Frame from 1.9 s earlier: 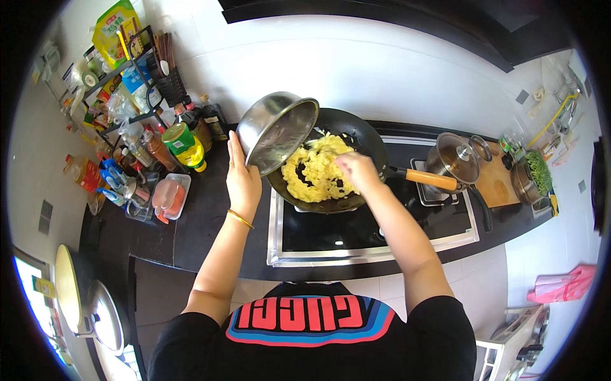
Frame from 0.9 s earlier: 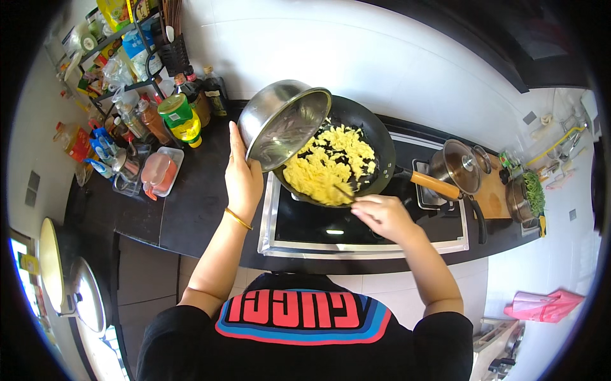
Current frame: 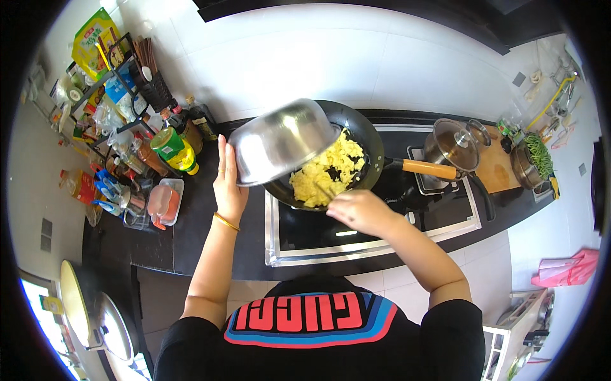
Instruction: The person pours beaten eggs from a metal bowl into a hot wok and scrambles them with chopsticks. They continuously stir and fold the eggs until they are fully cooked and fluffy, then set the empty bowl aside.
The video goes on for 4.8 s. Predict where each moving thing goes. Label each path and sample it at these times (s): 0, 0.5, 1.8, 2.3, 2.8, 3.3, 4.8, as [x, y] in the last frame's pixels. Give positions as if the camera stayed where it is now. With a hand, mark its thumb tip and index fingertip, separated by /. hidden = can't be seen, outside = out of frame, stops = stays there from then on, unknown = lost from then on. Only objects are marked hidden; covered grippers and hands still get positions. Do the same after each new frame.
stainless steel bowl: [283, 142] [275, 116] [263, 122] [256, 115] [273, 117] [266, 113] [204, 181]
pair of brown chopsticks: [328, 195] [330, 183] [357, 148] [328, 168] [309, 161] hidden [328, 189]
yellow scrambled eggs: [326, 171] [326, 163] [328, 164] [330, 161] [341, 164] [329, 160] [307, 160]
left hand: [238, 169]/[228, 142] [242, 153]/[231, 129] [232, 149]/[241, 150] [221, 138]/[234, 144] [250, 145]/[254, 142] [244, 144]/[246, 136] [207, 218]/[203, 208]
right hand: [330, 215]/[333, 210] [334, 197]/[336, 194] [361, 139]/[365, 150] [326, 174]/[335, 180] [284, 191]/[289, 188] [313, 206]/[318, 206] [323, 197]/[328, 194]

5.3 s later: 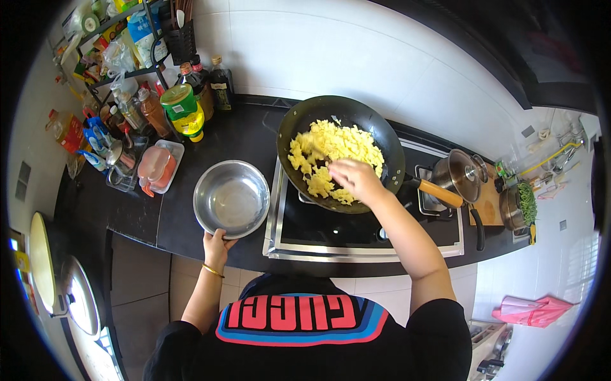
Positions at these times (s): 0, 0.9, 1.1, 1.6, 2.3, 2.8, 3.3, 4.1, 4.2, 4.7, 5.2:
pair of brown chopsticks: [327, 161] [352, 173] [377, 171] [368, 196] [357, 171] [366, 185] [390, 154] [429, 160] [432, 162] [426, 154] [367, 179]
black wok with wooden handle: [340, 154] [340, 154] [340, 154] [340, 154] [340, 154] [340, 154] [340, 154] [340, 154] [336, 152] [350, 163] [336, 155]
yellow scrambled eggs: [336, 156] [339, 163] [338, 162] [340, 162] [338, 160] [341, 158] [344, 162] [359, 166] [361, 167] [388, 184] [349, 172]
left hand: [223, 230]/[219, 220] [213, 220]/[212, 222] [211, 223]/[209, 222] [214, 214]/[203, 199] [273, 199]/[270, 180] [267, 210]/[264, 191] [366, 250]/[369, 239] [431, 184]/[431, 184] [430, 181]/[430, 180] [432, 212]/[430, 215] [357, 274]/[354, 266]
right hand: [332, 174]/[332, 173] [361, 183]/[359, 179] [383, 178]/[382, 177] [373, 205]/[373, 203] [362, 181]/[361, 180] [366, 193]/[365, 192] [399, 145]/[395, 146] [438, 154]/[430, 152] [437, 160]/[432, 156] [434, 147]/[427, 144] [374, 184]/[368, 178]

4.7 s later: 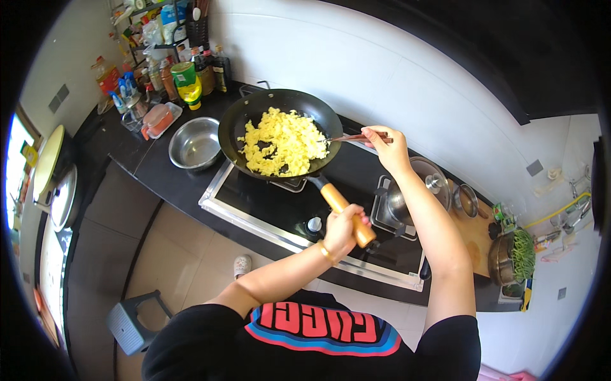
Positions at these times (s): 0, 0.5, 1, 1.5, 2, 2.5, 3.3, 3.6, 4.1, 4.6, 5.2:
pair of brown chopsticks: [358, 138] [289, 150] [296, 139] [302, 133] [310, 138] [299, 140] [274, 137] [311, 111] [274, 153] [278, 150] [280, 129]
yellow scrambled eggs: [284, 143] [278, 143] [262, 130] [259, 125] [260, 123] [258, 124] [266, 127] [272, 129] [257, 128] [258, 128] [264, 130]
left hand: [360, 207]/[357, 210] [243, 231]/[248, 226] [212, 209]/[217, 208] [211, 202]/[221, 206] [206, 204]/[212, 207] [206, 205]/[214, 207] [216, 209]/[221, 208] stops
right hand: [365, 129]/[363, 130] [294, 157]/[292, 151] [302, 146]/[301, 143] [308, 139]/[307, 137] [321, 146]/[318, 143] [302, 144]/[299, 140] [282, 149]/[277, 145] [319, 113]/[316, 109] [285, 158]/[277, 152] [289, 158]/[282, 153] [287, 137]/[283, 133]

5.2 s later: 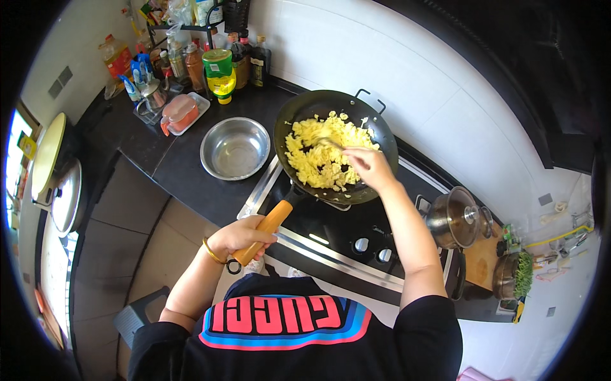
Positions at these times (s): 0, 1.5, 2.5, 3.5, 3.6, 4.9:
pair of brown chopsticks: [343, 149] [380, 161] [383, 133] [340, 184] [334, 175] [375, 144]
right hand: [350, 159]/[345, 154] [382, 165]/[378, 160] [386, 136]/[383, 131] [353, 189]/[344, 183] [346, 182]/[337, 176] [376, 149]/[372, 146]

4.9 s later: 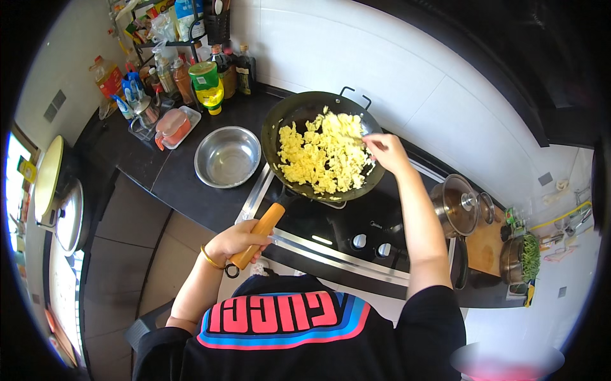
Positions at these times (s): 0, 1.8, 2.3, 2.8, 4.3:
pair of brown chopsticks: [364, 140] [337, 171] [332, 162] [324, 159] [357, 138]
left hand: [270, 240]/[272, 235] [272, 239]/[272, 234] [272, 239]/[273, 234] [272, 240]/[273, 235] [261, 231]/[270, 231]
right hand: [365, 145]/[361, 142] [350, 174]/[343, 170] [342, 166]/[336, 161] [335, 167]/[327, 161] [362, 140]/[358, 138]

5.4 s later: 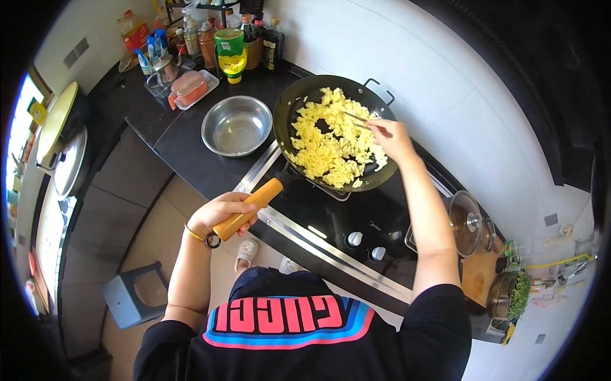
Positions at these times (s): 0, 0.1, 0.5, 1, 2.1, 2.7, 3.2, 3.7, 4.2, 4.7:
pair of brown chopsticks: [366, 124] [380, 143] [339, 126] [355, 146] [406, 172] [395, 175] [394, 178] [400, 183] [346, 137] [335, 149]
left hand: [253, 205]/[264, 207] [253, 206]/[263, 208] [253, 206]/[263, 209] [250, 195]/[263, 205] [334, 233]/[328, 231] [354, 241]/[347, 232] [350, 240]/[349, 237] [353, 241]/[355, 239] [269, 222]/[275, 219] [252, 207]/[263, 194]
right hand: [376, 134]/[370, 130] [384, 147]/[379, 145] [346, 134]/[340, 128] [363, 150]/[357, 144] [412, 167]/[411, 168] [426, 190]/[415, 188] [424, 193]/[415, 190] [418, 192]/[413, 188] [351, 145]/[348, 139] [344, 157]/[338, 152]

